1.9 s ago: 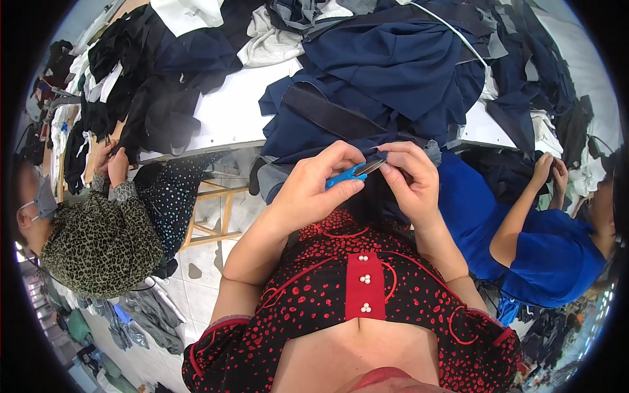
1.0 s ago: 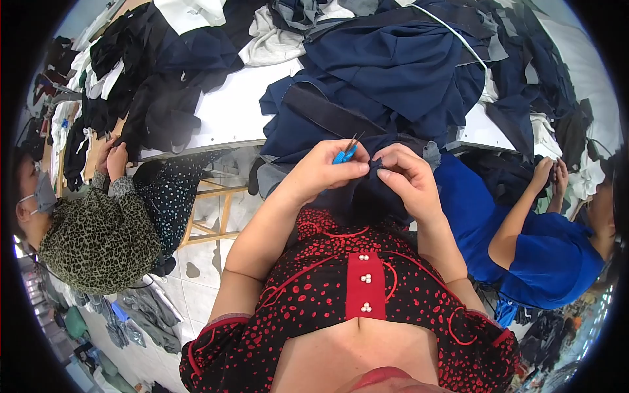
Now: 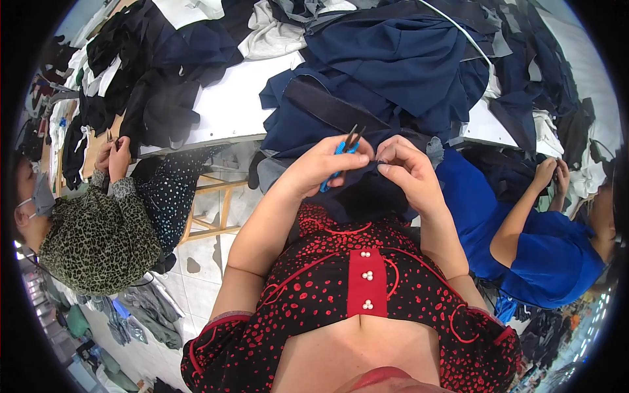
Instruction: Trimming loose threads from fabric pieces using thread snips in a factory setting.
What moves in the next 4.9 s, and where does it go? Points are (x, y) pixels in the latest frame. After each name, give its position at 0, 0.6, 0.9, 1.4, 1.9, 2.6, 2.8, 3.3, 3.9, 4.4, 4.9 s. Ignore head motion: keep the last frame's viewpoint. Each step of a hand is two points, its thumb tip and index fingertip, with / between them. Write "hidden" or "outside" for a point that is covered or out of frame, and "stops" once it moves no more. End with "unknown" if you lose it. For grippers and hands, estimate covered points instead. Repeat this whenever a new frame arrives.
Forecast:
blue-handled thread snips: (342, 152) (342, 145) (332, 138) (340, 151) (336, 146) (358, 179) (351, 163) (365, 174) stops
navy blue garment: (364, 189) (360, 188) (354, 186) (367, 188) (367, 185) (375, 199) (374, 196) (387, 191) stops
left hand: (367, 160)/(368, 159) (365, 159)/(360, 155) (358, 145)/(353, 142) (362, 167)/(359, 163) (361, 160)/(358, 159) (370, 176)/(365, 172) (368, 169)/(364, 164) (369, 191)/(374, 153) (371, 187)/(368, 156) stops
right hand: (381, 171)/(384, 170) (368, 186)/(381, 173) (360, 192)/(374, 181) (382, 167)/(388, 168) (386, 164)/(395, 158) (374, 185)/(378, 184) (381, 186)/(382, 187) (390, 152)/(381, 146) (390, 160)/(385, 148) stops

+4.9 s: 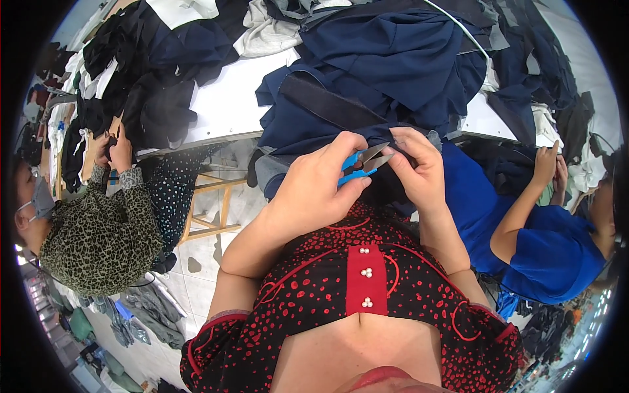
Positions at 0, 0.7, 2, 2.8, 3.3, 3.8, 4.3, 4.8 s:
blue-handled thread snips: (360, 165) (362, 167) (362, 164) (360, 164) (361, 165) (363, 165) (357, 163) (334, 145)
navy blue garment: (381, 187) (382, 188) (383, 187) (382, 187) (381, 188) (380, 188) (380, 184) (372, 175)
left hand: (366, 181)/(360, 153) (367, 182)/(364, 155) (368, 181)/(365, 150) (363, 178)/(363, 150) (362, 179)/(364, 152) (361, 181)/(363, 156) (364, 177)/(365, 158) (357, 167)/(355, 140)
right hand: (385, 154)/(383, 143) (385, 158)/(383, 148) (387, 154)/(383, 146) (386, 155)/(385, 145) (385, 159)/(381, 152) (386, 164)/(385, 157) stops

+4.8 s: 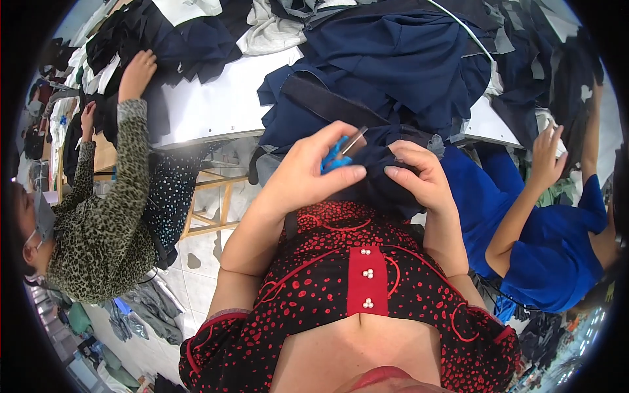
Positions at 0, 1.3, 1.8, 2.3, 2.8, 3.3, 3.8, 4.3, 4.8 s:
blue-handled thread snips: (339, 151) (345, 150) (348, 174) (363, 179) (365, 185) (355, 169) (345, 166) (335, 158) (316, 152)
navy blue garment: (376, 181) (376, 182) (379, 194) (381, 204) (388, 205) (370, 203) (369, 201) (362, 199) (356, 193)
left hand: (362, 174)/(360, 146) (355, 165)/(349, 137) (370, 184)/(363, 158) (380, 182)/(372, 178) (385, 188)/(379, 185) (368, 173)/(365, 168) (370, 175)/(370, 168) (354, 166)/(352, 166) (342, 159)/(342, 155)
right hand: (389, 173)/(389, 163) (390, 173)/(388, 169) (389, 179)/(390, 173) (386, 183)/(386, 177) (387, 186)/(384, 183) (382, 189)/(380, 187) (392, 179)/(385, 179) (391, 200)/(378, 193) (381, 166)/(383, 158)

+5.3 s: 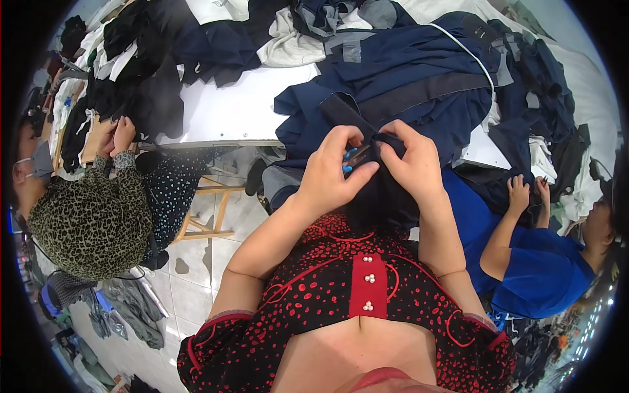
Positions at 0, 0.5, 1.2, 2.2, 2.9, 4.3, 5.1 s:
blue-handled thread snips: (351, 160) (346, 160) (333, 147) (340, 153) (333, 153) (336, 172) (336, 186)
navy blue garment: (375, 195) (366, 199) (358, 197) (363, 198) (361, 197) (366, 191) (360, 207)
left hand: (371, 164)/(363, 145) (369, 170)/(369, 153) (355, 150)/(354, 153) (359, 162)/(358, 165) (353, 160)/(351, 165) (353, 185)/(351, 163) (344, 199)/(340, 183)
right hand: (384, 143)/(385, 137) (372, 168)/(374, 167) (367, 180)/(369, 174) (374, 188)/(376, 185) (378, 192)/(383, 192) (375, 154)/(369, 160) (360, 167)/(360, 176)

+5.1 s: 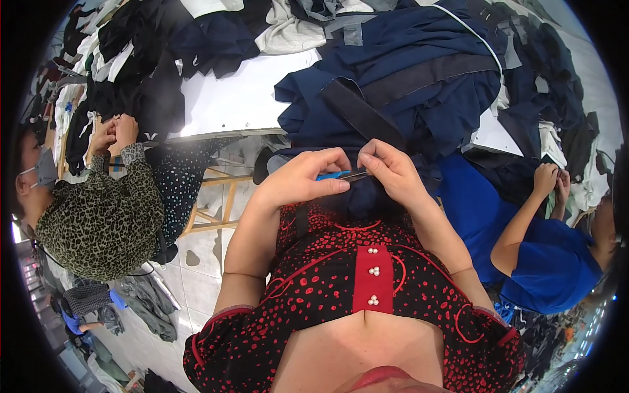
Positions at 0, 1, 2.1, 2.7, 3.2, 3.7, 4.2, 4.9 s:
blue-handled thread snips: (339, 176) (331, 152) (338, 156) (343, 158) (343, 140) (331, 149) (327, 136) (369, 152)
navy blue garment: (364, 196) (371, 178) (372, 189) (371, 190) (362, 186) (365, 183) (370, 175) (390, 178)
left hand: (347, 189)/(344, 173) (353, 158)/(352, 153) (360, 169)/(360, 170) (367, 166)/(366, 168) (366, 143)/(363, 148) (353, 158)/(356, 157) (337, 136)/(335, 134) (386, 156)/(387, 126)
right hand: (362, 157)/(363, 166) (392, 137)/(394, 140) (404, 157)/(402, 158) (383, 168)/(382, 176) (383, 190)/(383, 181) (382, 166)/(383, 162) (383, 141)/(383, 148) (396, 134)/(386, 140)

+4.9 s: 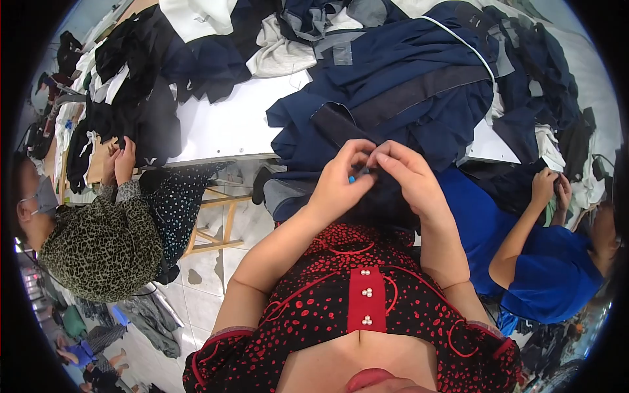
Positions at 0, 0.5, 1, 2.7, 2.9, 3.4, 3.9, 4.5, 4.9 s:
blue-handled thread snips: (357, 176) (325, 176) (342, 175) (154, 127) (166, 229) (310, 132) (271, 116) (205, 32) hidden
navy blue garment: (378, 201) (367, 203) (377, 204) (327, 174) (321, 199) (394, 239) (342, 176) (392, 106) (439, 90)
left hand: (374, 179)/(374, 148) (346, 181)/(356, 161) (365, 179)/(366, 141) (186, 127)/(186, 110) (192, 252)/(204, 249) (314, 140)/(317, 132) (300, 118)/(310, 111) outside unknown
right hand: (381, 157)/(372, 164) (387, 188)/(381, 180) (381, 174)/(377, 176) (413, 193)/(412, 186) (443, 206)/(438, 197) (512, 344)/(494, 349) (401, 162)/(389, 148) (491, 47)/(477, 20) unknown

